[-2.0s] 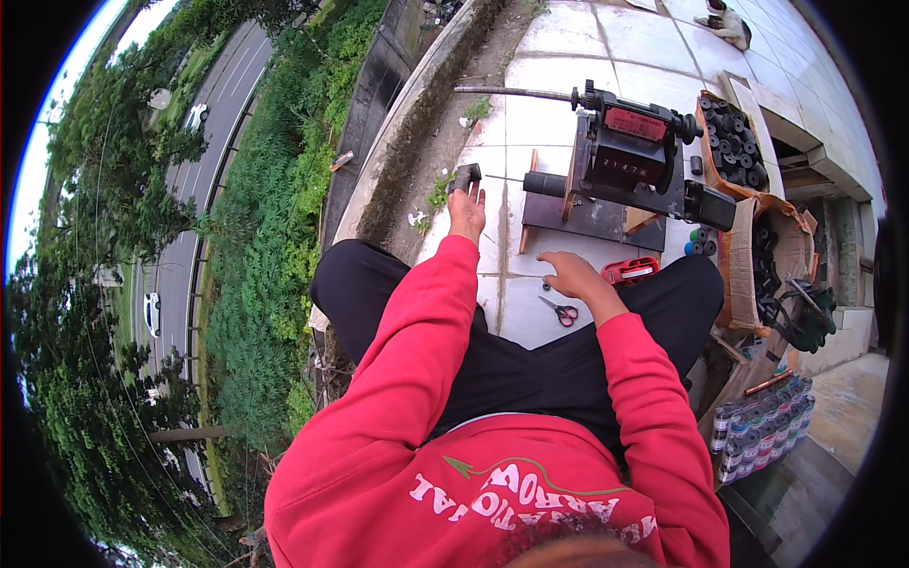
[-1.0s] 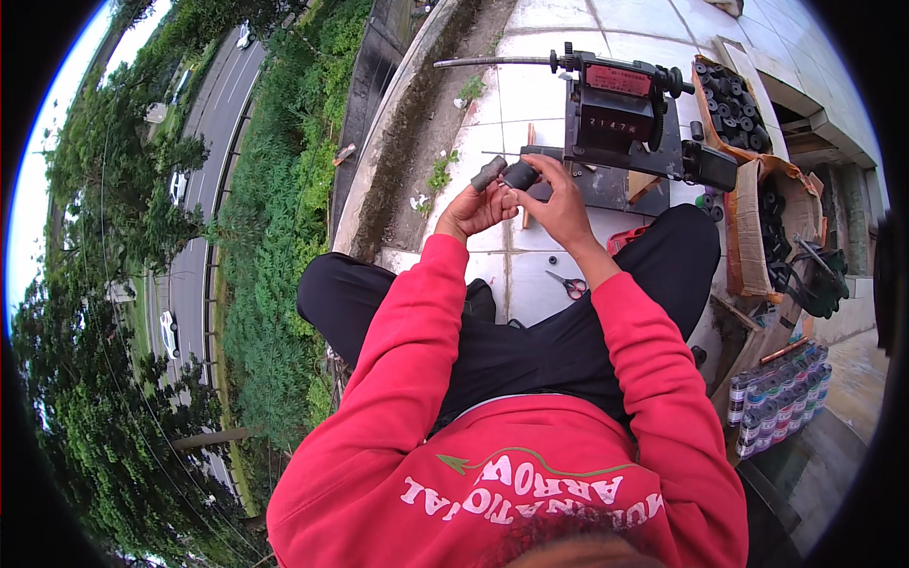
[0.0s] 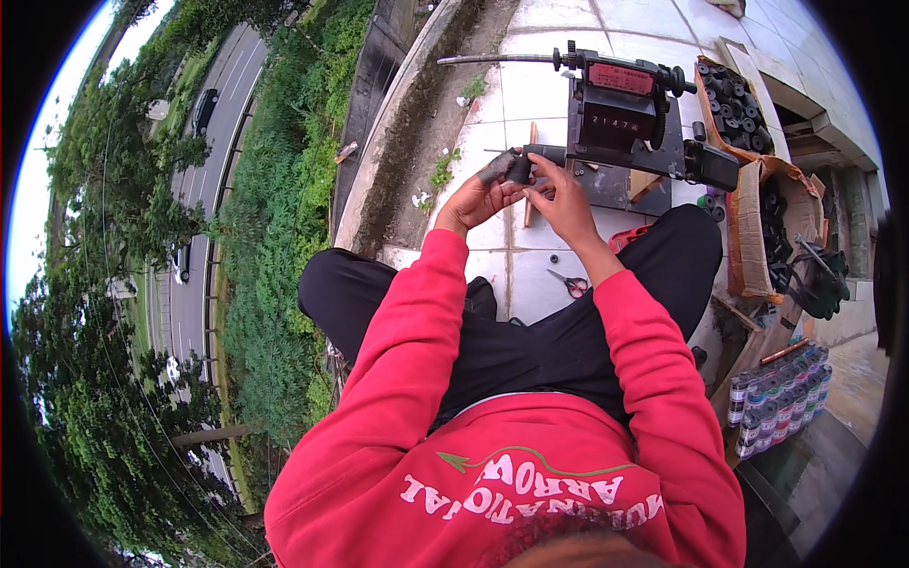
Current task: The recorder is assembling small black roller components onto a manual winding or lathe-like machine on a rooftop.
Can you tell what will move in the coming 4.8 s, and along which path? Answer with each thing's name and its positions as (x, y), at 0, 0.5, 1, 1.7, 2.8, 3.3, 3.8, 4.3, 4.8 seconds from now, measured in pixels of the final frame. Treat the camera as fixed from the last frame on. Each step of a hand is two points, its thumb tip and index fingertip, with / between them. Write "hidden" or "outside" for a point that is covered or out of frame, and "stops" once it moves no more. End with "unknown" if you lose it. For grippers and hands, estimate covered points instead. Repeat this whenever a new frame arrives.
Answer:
black wound thread spool: (518, 169) (497, 165) (458, 156) (488, 151) (512, 152) stops
left hand: (503, 162)/(520, 155) (488, 159)/(503, 157) (446, 158)/(454, 156) (482, 161)/(472, 153) (472, 158)/(473, 159) (463, 170)/(468, 170) (413, 106)/(418, 103) (300, 24)/(316, 3) (398, 21)/(391, 1)
right hand: (530, 190)/(532, 157) (540, 178)/(538, 170) (543, 191)/(541, 185) (550, 194)/(548, 190) (546, 208)/(546, 200) (552, 231)/(544, 228) (534, 238)/(524, 238) (532, 230)/(525, 225) (535, 185)/(544, 142)

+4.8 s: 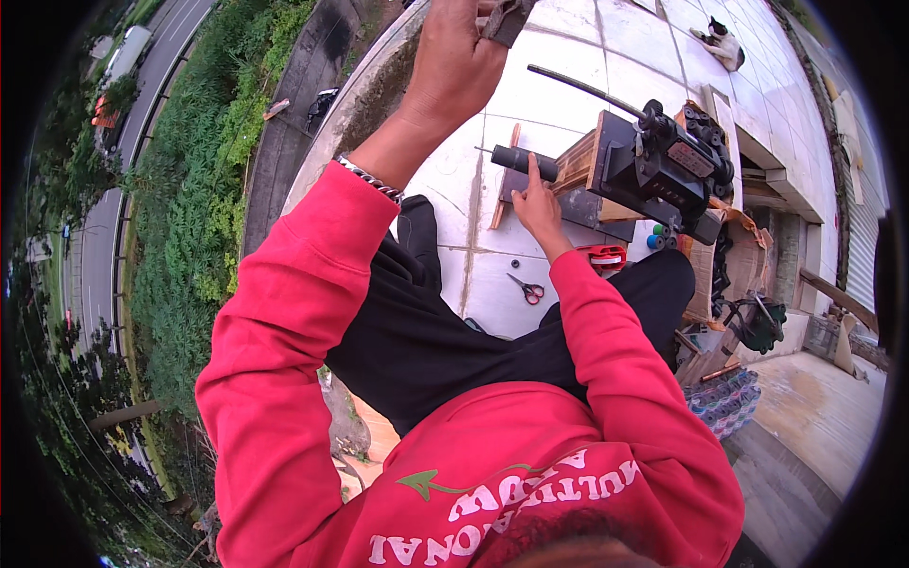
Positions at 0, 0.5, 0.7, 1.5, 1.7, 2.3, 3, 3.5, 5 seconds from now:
left hand: (518, 2)/outside outside outside (459, 16)/(483, 1) (442, 6)/outside outside outside (383, 2)/outside outside
right hand: (517, 192)/(537, 151) (517, 216)/(533, 170) (529, 242)/(523, 213) (717, 333)/(715, 315) (675, 317)/(669, 305) (718, 245)/(719, 239) (676, 252)/(681, 248) (684, 258)/(686, 257) (497, 64)/(498, 62)

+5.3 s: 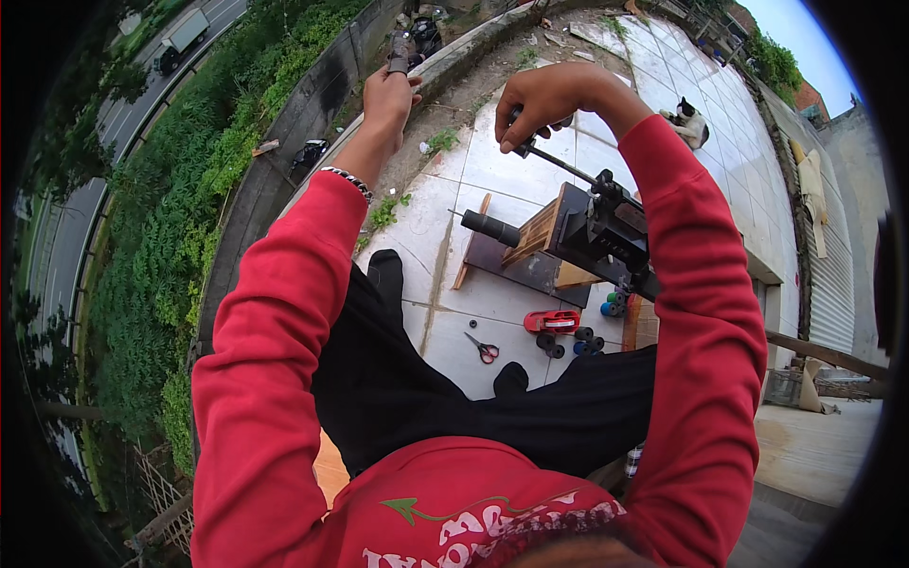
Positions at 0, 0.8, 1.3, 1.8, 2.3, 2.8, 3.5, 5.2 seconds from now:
empty black plastic spool: (523, 145) (549, 157) (580, 175) stops
empty black plastic spool: hidden hidden (583, 113) (482, 123) (489, 134) (523, 151) (511, 140) (555, 160)
left hand: (400, 60)/(411, 64) (421, 61)/(431, 70) (419, 61)/(428, 71) (426, 64)/(435, 71) (419, 57)/(425, 74) (424, 56)/(432, 75) (417, 67)/(427, 76) (423, 66)/(430, 80)
right hand: (507, 149)/(514, 142) (535, 166)/(540, 149) (559, 143)/(565, 136) (461, 148)/(482, 143) (480, 161)/(492, 155) (494, 152)/(518, 150) (497, 165)/(521, 149) (548, 174)/(558, 163)

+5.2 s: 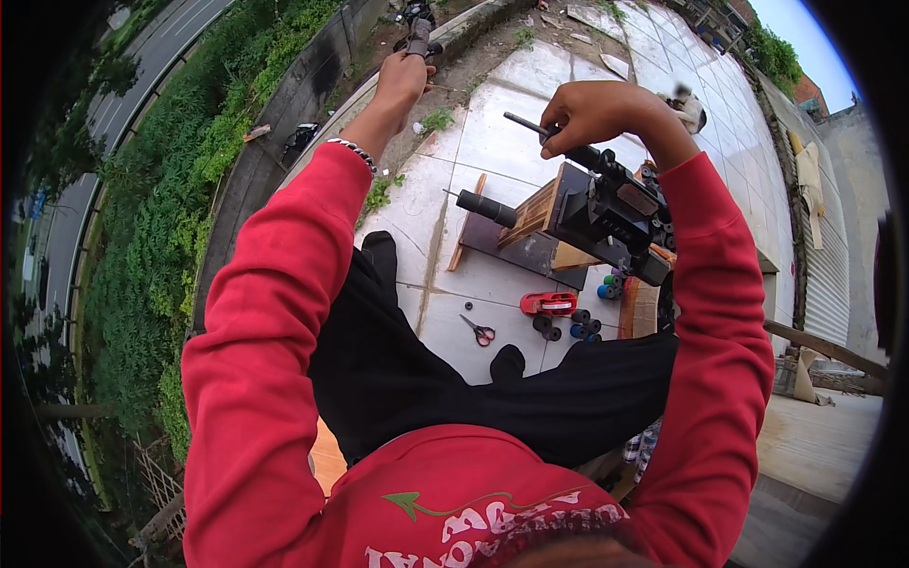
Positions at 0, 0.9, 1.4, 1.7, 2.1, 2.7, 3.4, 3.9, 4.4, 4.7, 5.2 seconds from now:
empty black plastic spool: hidden (498, 105) (491, 115) (502, 120) (515, 124) (512, 113) (528, 123) stops
small black round nut: (469, 305) (469, 305) (469, 305) (469, 305) (469, 305) (469, 305) (469, 305) (469, 305) (469, 305) (469, 305) (477, 269)
left hand: (418, 43)/(426, 57) (421, 40)/(434, 55) (411, 45)/(422, 52) (412, 45)/(424, 52) (411, 38)/(426, 52) (418, 43)/(428, 54) (416, 43)/(427, 56) (435, 52)/(456, 72) (452, 47)/(490, 71) (423, 31)/(458, 55) (415, 79)/(440, 81)
right hand: (548, 152)/(558, 142) (467, 94)/(442, 84) (462, 124)/(439, 119) (474, 129)/(449, 123) (489, 124)/(483, 122) (502, 131)/(495, 115) (522, 139)/(524, 116) (538, 138)/(533, 100) (544, 367)/(540, 362) (480, 314)/(479, 301) (467, 299)/(464, 296)

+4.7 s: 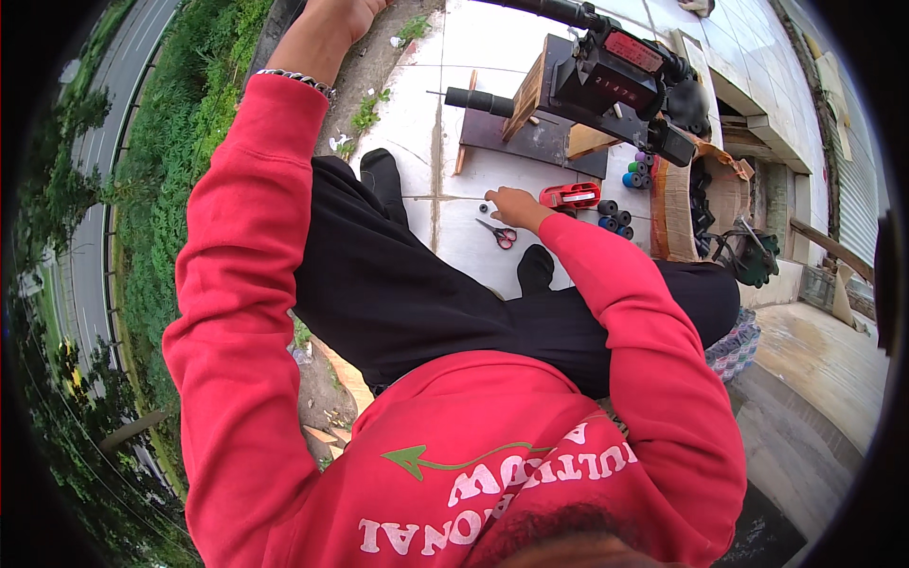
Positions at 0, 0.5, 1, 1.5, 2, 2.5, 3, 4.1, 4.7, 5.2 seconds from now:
small black round nut: (483, 207) (478, 164) (469, 94) outside outside outside outside outside outside outside
left hand: outside outside (470, 36)/(479, 39) (512, 30)/(505, 9) (510, 23)/(508, 7) (511, 22)/(512, 3) (511, 17)/(513, 1) (508, 12)/outside (511, 20)/(515, 3) (514, 24)/(514, 1)
right hand: (496, 216)/(494, 202) (479, 202)/(475, 199) outside outside outside/(448, 0) outside outside outside outside outside

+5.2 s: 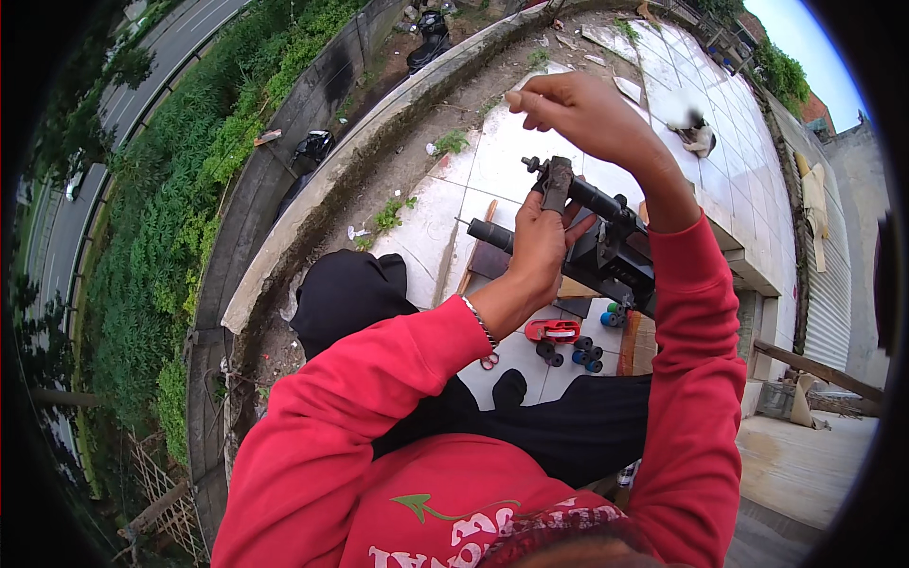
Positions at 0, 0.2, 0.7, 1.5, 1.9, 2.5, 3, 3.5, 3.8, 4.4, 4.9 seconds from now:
left hand: (561, 202)/(565, 177) (564, 205)/(569, 177) (561, 214)/(563, 177) (565, 210)/(567, 177) (566, 206)/(571, 177) (556, 189)/(561, 173) (554, 184)/(557, 169) (542, 187)/(547, 172) (495, 246)/(497, 228) (483, 254)/(493, 235) (504, 251)/(519, 240)
right hand: (511, 121)/(520, 120) (523, 117)/(523, 114) (520, 122)/(522, 112) (534, 155)/(537, 135) (544, 164)/(551, 153) (544, 162)/(543, 152) (538, 156)/(530, 146) (539, 162)/(542, 144) (695, 287)/(698, 273) (553, 342)/(551, 340) (536, 343)/(530, 340)

